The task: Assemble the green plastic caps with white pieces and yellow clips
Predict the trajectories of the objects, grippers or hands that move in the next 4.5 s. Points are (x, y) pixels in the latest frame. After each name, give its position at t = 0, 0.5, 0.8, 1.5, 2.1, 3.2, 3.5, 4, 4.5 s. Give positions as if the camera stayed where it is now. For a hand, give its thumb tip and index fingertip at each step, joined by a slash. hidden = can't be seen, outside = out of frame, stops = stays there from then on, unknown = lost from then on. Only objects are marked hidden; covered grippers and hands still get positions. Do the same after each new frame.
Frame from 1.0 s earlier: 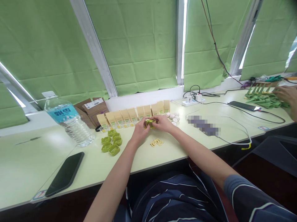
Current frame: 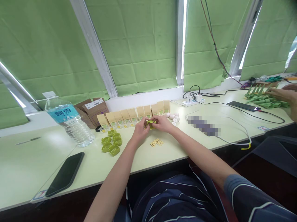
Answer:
round white plastic piece: hidden hidden hidden hidden hidden (166, 119) (165, 117) (152, 117) (151, 119)
right hand: (152, 124)/(150, 123) (152, 125)/(150, 122) (152, 125)/(151, 122) (153, 123)/(151, 119) (163, 116)/(162, 116) (165, 121)/(164, 119) (165, 118)/(165, 115) (152, 120)/(152, 115) (152, 120)/(152, 117)

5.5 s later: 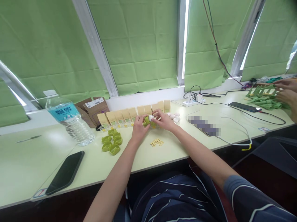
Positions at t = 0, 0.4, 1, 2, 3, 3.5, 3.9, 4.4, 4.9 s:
right hand: (153, 120)/(153, 114) (152, 121)/(152, 118) (152, 121)/(152, 117) (151, 121)/(149, 118) (150, 123)/(149, 121) stops

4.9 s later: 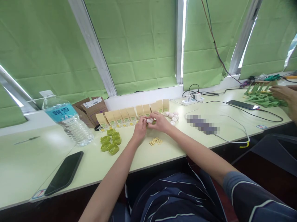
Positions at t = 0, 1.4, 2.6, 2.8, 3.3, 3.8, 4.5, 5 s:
left hand: (146, 119)/(148, 119) (150, 123)/(149, 115) (150, 124)/(149, 116) (151, 124)/(149, 116) (151, 124)/(150, 116) (151, 123)/(149, 116) (151, 123)/(148, 116) (147, 120)/(149, 115)

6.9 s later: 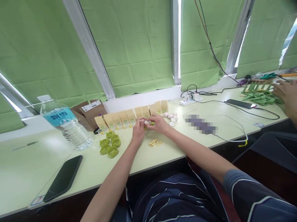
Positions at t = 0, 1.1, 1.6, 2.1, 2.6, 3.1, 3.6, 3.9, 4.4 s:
left hand: (144, 120)/(146, 120) (150, 125)/(147, 117) (149, 125)/(146, 118) (147, 124)/(144, 118) (144, 124)/(141, 118) (148, 124)/(144, 118) (146, 125)/(143, 120) (146, 124)/(141, 120) (149, 125)/(145, 119)
right hand: (147, 124)/(145, 122) (148, 120)/(146, 117) (149, 118)/(146, 118) (149, 117)/(146, 114) (146, 124)/(141, 118) (147, 121)/(143, 115) (147, 123)/(141, 117) (147, 121)/(142, 116) (146, 124)/(143, 118)

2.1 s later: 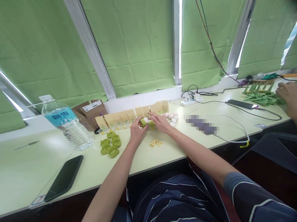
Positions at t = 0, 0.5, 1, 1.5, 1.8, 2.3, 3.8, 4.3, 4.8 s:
green plastic cap: (143, 122) (141, 122) (144, 123) (142, 123) (142, 123) (144, 123) (150, 113) stops
round white plastic piece: (146, 120) (144, 120) (146, 120) (144, 120) (144, 120) (148, 120) (153, 113) stops
left hand: (148, 125)/(145, 118) (144, 124)/(142, 118) (149, 124)/(144, 119) (146, 125)/(143, 120) (147, 124)/(142, 120) (150, 125)/(145, 119) (138, 121)/(141, 116) (139, 121)/(145, 117) (143, 121)/(145, 121)
right hand: (150, 117)/(147, 114) (147, 124)/(142, 118) (148, 122)/(144, 115) (148, 123)/(142, 117) (148, 121)/(143, 116) (146, 124)/(144, 118) (152, 118)/(152, 107) stops

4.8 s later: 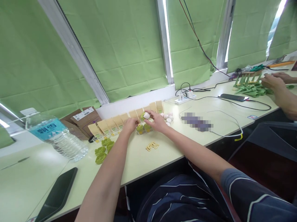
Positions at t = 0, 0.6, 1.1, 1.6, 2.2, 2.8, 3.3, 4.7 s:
green plastic cap: (143, 116) (144, 115) (143, 119) (143, 122) (143, 122) (143, 122) (143, 125) (141, 123)
round white plastic piece: (147, 115) (148, 115) (147, 118) (147, 121) (146, 121) (147, 121) (143, 123) (144, 121)
left hand: (138, 125)/(140, 125) (134, 116)/(137, 115) (137, 122)/(141, 126) (140, 125)/(140, 132) (140, 125)/(140, 132) (139, 125)/(141, 128) (139, 124)/(141, 127) (142, 125)/(140, 122)
right hand: (146, 120)/(144, 112) (145, 119)/(145, 110) (145, 121)/(142, 115) (142, 125)/(140, 120) (142, 126)/(140, 119) (142, 129)/(142, 118) (141, 130)/(141, 121) (144, 124)/(142, 120)

